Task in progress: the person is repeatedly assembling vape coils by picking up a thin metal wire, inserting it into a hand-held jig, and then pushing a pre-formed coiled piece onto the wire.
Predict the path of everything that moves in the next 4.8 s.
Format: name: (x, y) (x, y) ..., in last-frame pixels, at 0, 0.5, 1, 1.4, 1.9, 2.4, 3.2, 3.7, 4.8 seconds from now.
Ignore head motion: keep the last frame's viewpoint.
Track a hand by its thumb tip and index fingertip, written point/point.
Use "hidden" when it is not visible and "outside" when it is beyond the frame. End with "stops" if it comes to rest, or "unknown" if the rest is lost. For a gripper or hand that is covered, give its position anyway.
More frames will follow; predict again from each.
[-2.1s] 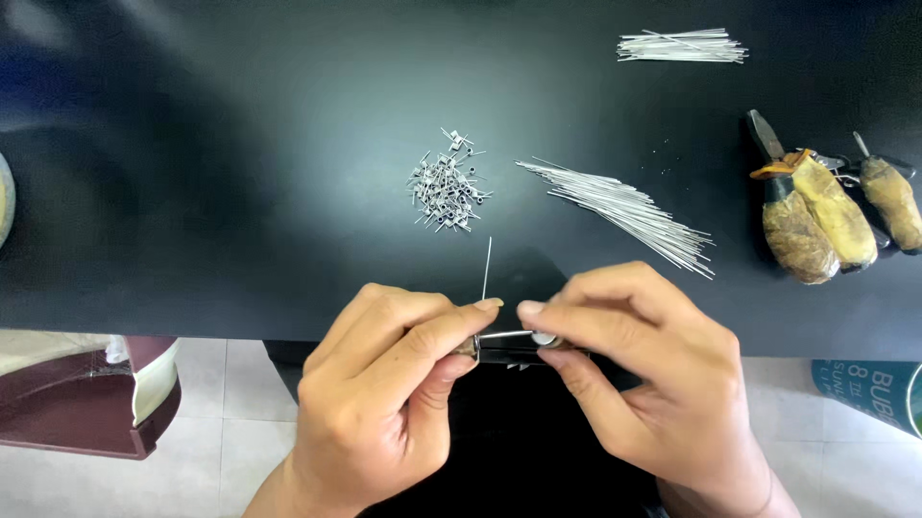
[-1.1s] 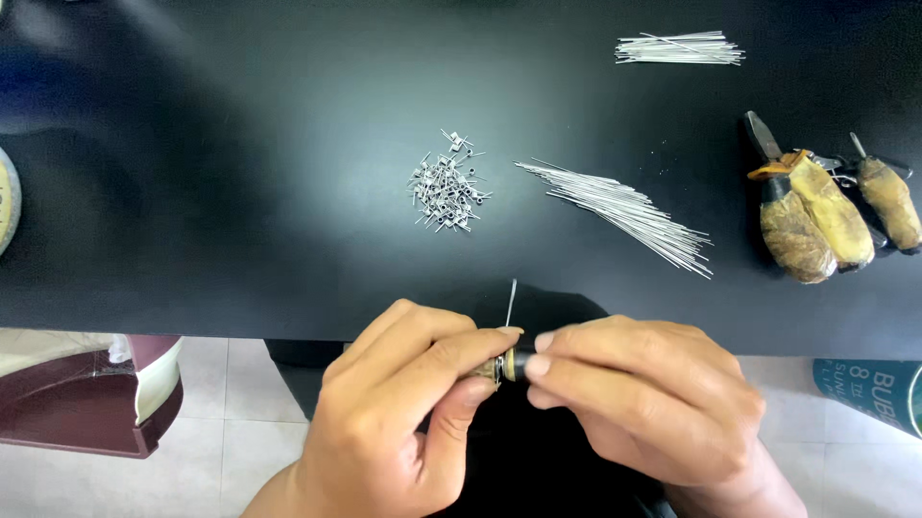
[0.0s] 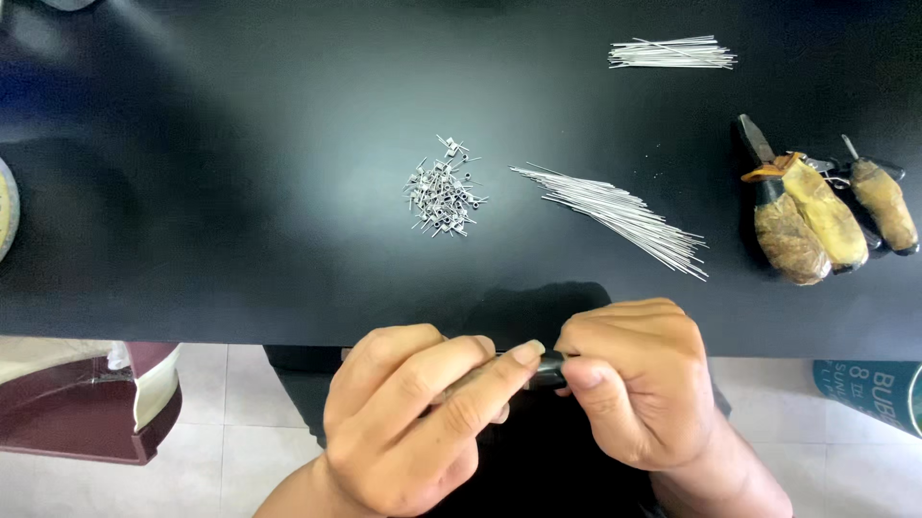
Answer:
tape-wrapped coil jig with metal rod: (461, 383) (459, 377) (474, 363) (478, 341) (448, 308) (377, 245) (467, 384) (465, 395) (458, 343)
black cylindrical winding cap: (547, 370) (545, 362) (543, 347) (537, 334) (544, 290) hidden hidden hidden (544, 329)
thin metal wire: hidden hidden (517, 363) (505, 340) (488, 296) hidden hidden hidden hidden
thin metal wire: hidden hidden hidden hidden hidden hidden (511, 393) (500, 417) (484, 282)
left hand: (484, 356)/(527, 351) (491, 349)/(525, 342) (469, 330)/(512, 331) (476, 329)/(471, 349) (454, 308)/(443, 278) (406, 231)/(387, 226) (472, 395)/(521, 322) (478, 406)/(524, 339) (448, 337)/(484, 306)
right hand: (582, 366)/(584, 398) (577, 343)/(586, 393) (574, 333)/(589, 379) (548, 348)/(527, 324) (550, 293)/(508, 257) (611, 208)/(616, 222) (507, 386)/(516, 399) (529, 396)/(513, 414) (558, 316)/(541, 323)

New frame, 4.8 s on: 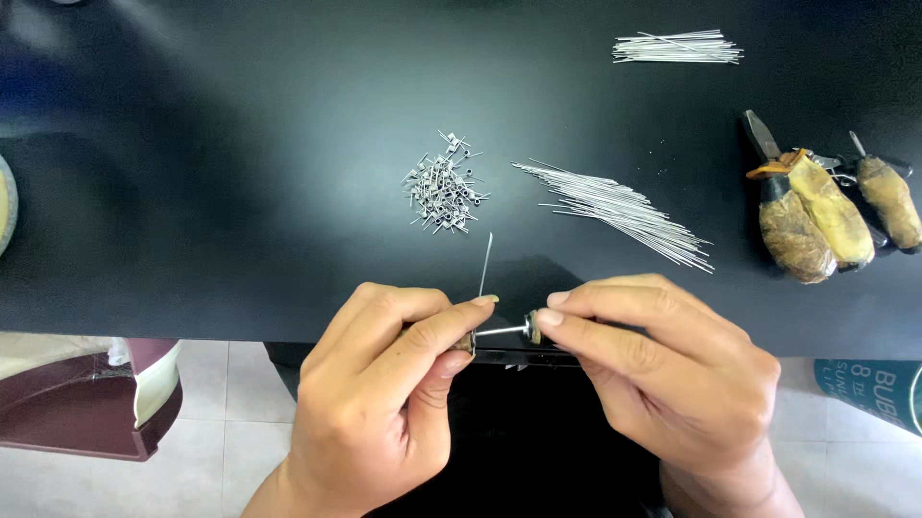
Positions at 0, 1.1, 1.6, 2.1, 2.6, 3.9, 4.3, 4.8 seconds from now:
tape-wrapped coil jig with metal rod: (458, 342) (448, 361) (446, 361) (447, 355) (462, 353) (362, 245) (391, 312) (459, 385)
black cylindrical winding cap: (545, 328) (533, 352) (530, 355) (535, 346) (552, 343) hidden (665, 253) hidden
thin metal wire: (484, 281) (501, 384) (497, 372) (503, 362) (517, 349) hidden hidden hidden
thin metal wire: hidden hidden hidden hidden hidden hidden (603, 214) (507, 388)
left hand: (448, 336)/(485, 304) (471, 329)/(508, 326) (464, 331)/(510, 326) (460, 329)/(507, 322) (486, 333)/(533, 327) (397, 238)/(372, 237) (408, 314)/(412, 258) (461, 398)/(508, 321)
right hand: (559, 314)/(542, 322) (552, 331)/(557, 349) (542, 348)/(554, 353) (500, 384)/(531, 340) (568, 344)/(547, 345) (608, 207)/(609, 224) (613, 203)/(597, 216) (512, 380)/(505, 396)

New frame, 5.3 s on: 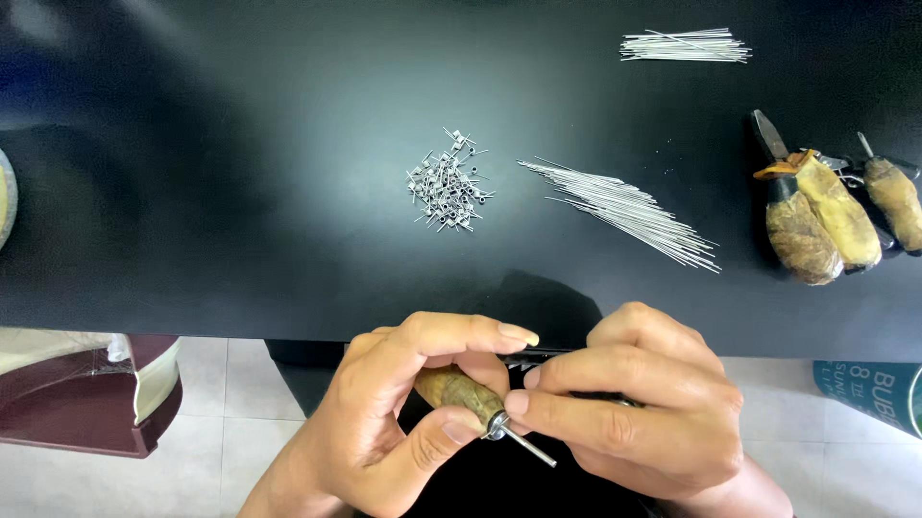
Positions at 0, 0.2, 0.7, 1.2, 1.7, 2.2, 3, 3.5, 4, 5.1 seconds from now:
tape-wrapped coil jig with metal rod: (464, 396) (472, 396) (462, 350) (494, 364) (470, 378) (479, 360) (459, 352) (463, 346) (484, 324) (393, 270)
black cylindrical winding cap: hidden hidden (552, 342) (534, 355) (560, 352) (548, 345) (538, 341) (555, 340) (556, 316) hidden
thin metal wire: (504, 417) (510, 405) (489, 285) (520, 373) (515, 350) (511, 329) (510, 367) (519, 354) (517, 313) hidden
left hand: (475, 415)/(518, 339) (480, 417)/(522, 358) (462, 356)/(491, 309) (490, 363)/(515, 325) (490, 332)/(531, 344) (498, 332)/(517, 342) (468, 318)/(521, 313) (476, 328)/(529, 309) (470, 335)/(505, 348) (382, 275)/(406, 229)
right hand: (521, 392)/(512, 403) (542, 373)/(527, 390) (554, 333)/(529, 318) (543, 351)/(551, 352) (585, 364)/(578, 364) (572, 355)/(569, 358) (556, 314)/(547, 333) (540, 373)/(561, 305) (549, 316)/(525, 273) (614, 201)/(626, 223)

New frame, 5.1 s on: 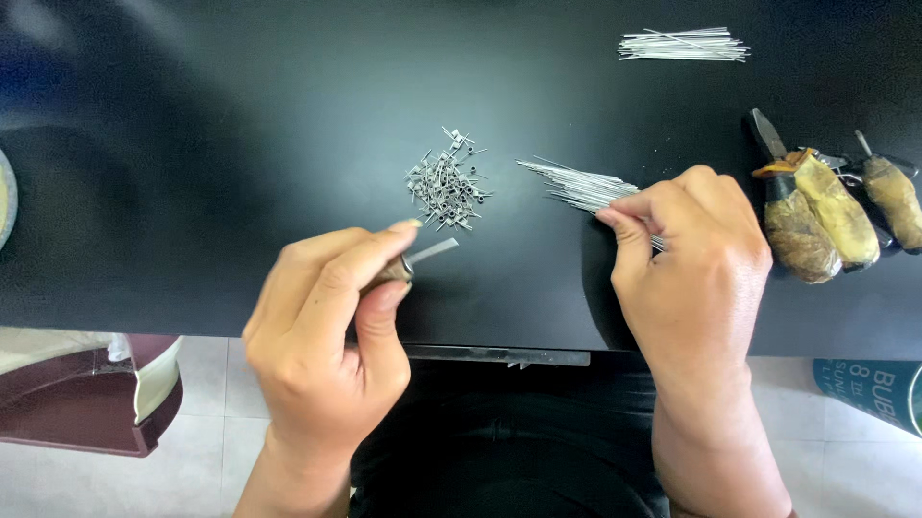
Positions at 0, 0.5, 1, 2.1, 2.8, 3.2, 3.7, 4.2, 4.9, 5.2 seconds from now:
tape-wrapped coil jig with metal rod: (392, 270) (433, 332) (474, 381) (453, 354) (481, 364) (479, 363) (454, 367) (457, 355) (487, 351) (463, 352)
black cylindrical winding cap: hidden hidden hidden (587, 317) (526, 357) (529, 359) (535, 358) (546, 349) stops
thin metal wire: hidden (616, 214) (520, 386) (495, 283) (509, 312) (511, 416) (504, 393) (505, 370) (517, 367) (522, 355)
left hand: (381, 275)/(405, 229) (427, 334)/(467, 311) (483, 393)/(529, 330) (448, 341)/(486, 316) (485, 370)/(512, 335) (478, 369)/(474, 360) (479, 328)/(517, 327) (483, 327)/(519, 325) (485, 348)/(485, 347) (489, 336)/(527, 320)
right hand: (613, 201)/(624, 223) (631, 189)/(631, 210) (522, 371)/(530, 384) (576, 339)/(552, 306) (518, 381)/(528, 346) (550, 355)/(554, 360) (551, 338)/(558, 355) (510, 388)/(546, 306) (554, 369)/(550, 321) (579, 333)/(543, 339)

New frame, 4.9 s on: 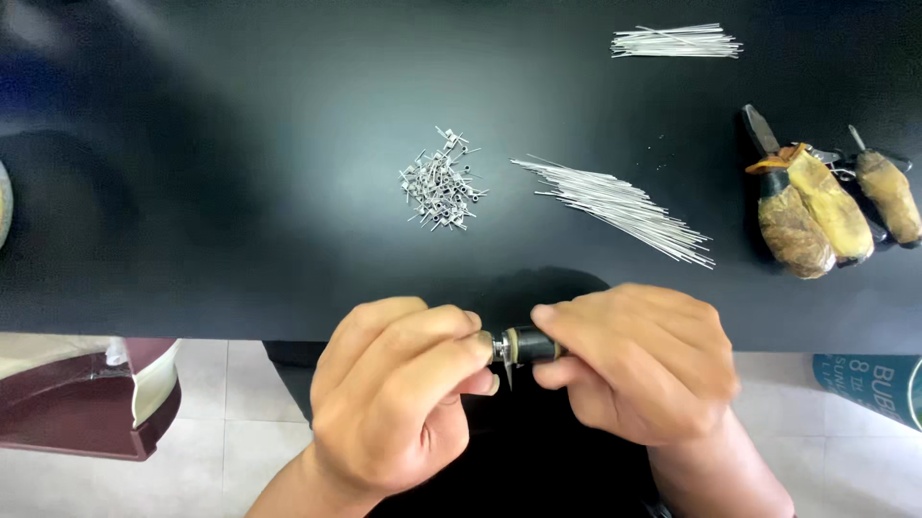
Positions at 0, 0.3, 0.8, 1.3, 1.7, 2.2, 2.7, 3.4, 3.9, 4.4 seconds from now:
tape-wrapped coil jig with metal rod: (478, 350) (455, 352) (475, 340) (397, 251) (386, 258) (456, 361) (464, 388) (447, 338) (464, 347) (481, 353)
black cylindrical winding cap: (532, 345) (538, 343) (534, 333) hidden hidden hidden hidden (565, 332) (538, 340) (527, 348)
thin metal wire: (509, 366) (513, 354) (500, 335) hidden hidden hidden hidden hidden hidden hidden
thin metal wire: hidden hidden hidden hidden (611, 212) (541, 363) (506, 408) (472, 276) (490, 292) (507, 396)
left hand: (476, 347)/(476, 346) (480, 335)/(518, 319) (457, 360)/(451, 387) (425, 249)/(401, 242) (380, 247)/(388, 225) (456, 374)/(507, 309) (477, 403)/(525, 335) (439, 334)/(478, 297) (464, 347)/(494, 311) (479, 371)/(486, 350)
right hand: (545, 367)/(542, 320) (570, 331)/(536, 337) (532, 328)/(501, 326) (599, 216)/(619, 197) (623, 195)/(625, 209) (537, 336)/(551, 361) (519, 391)/(510, 403) (544, 356)/(544, 322) (545, 339)/(529, 337) (548, 336)/(550, 353)

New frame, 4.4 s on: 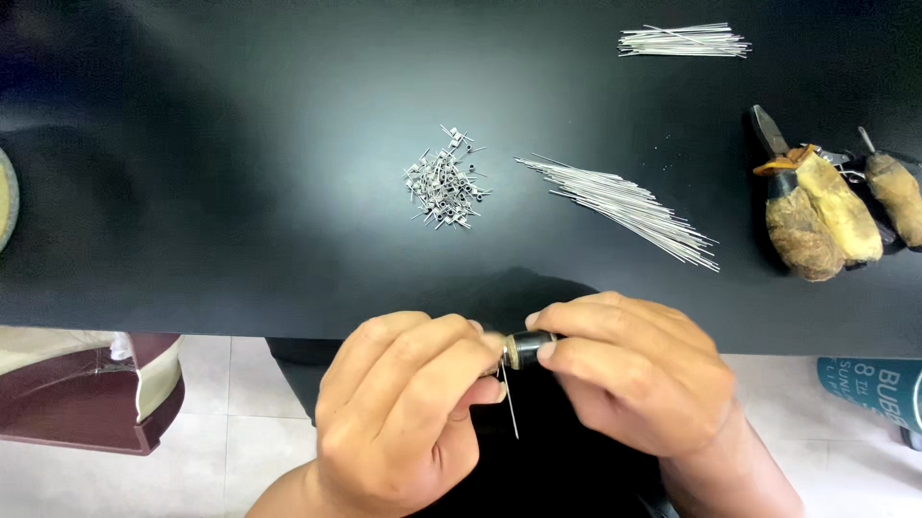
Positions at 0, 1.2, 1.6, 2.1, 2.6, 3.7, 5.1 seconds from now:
tape-wrapped coil jig with metal rod: (484, 353) (489, 350) (487, 346) (454, 337) (456, 303) (434, 309) (466, 387)
black cylindrical winding cap: (530, 348) (546, 345) (541, 340) (541, 328) (550, 288) hidden hidden
thin metal wire: (510, 396) (513, 316) (514, 362) (505, 340) (495, 291) hidden hidden
thin metal wire: hidden hidden hidden hidden hidden (610, 217) (507, 407)
left hand: (482, 371)/(489, 350) (490, 340)/(480, 364) (480, 320)/(515, 321) (460, 305)/(511, 301) (468, 312)/(452, 287) (445, 309)/(463, 263) (477, 397)/(526, 325)
right hand: (551, 336)/(553, 354) (571, 367)/(552, 334) (569, 335)/(557, 328) (528, 332)/(537, 306) (553, 290)/(513, 250) (623, 209)/(633, 224) (524, 377)/(508, 401)

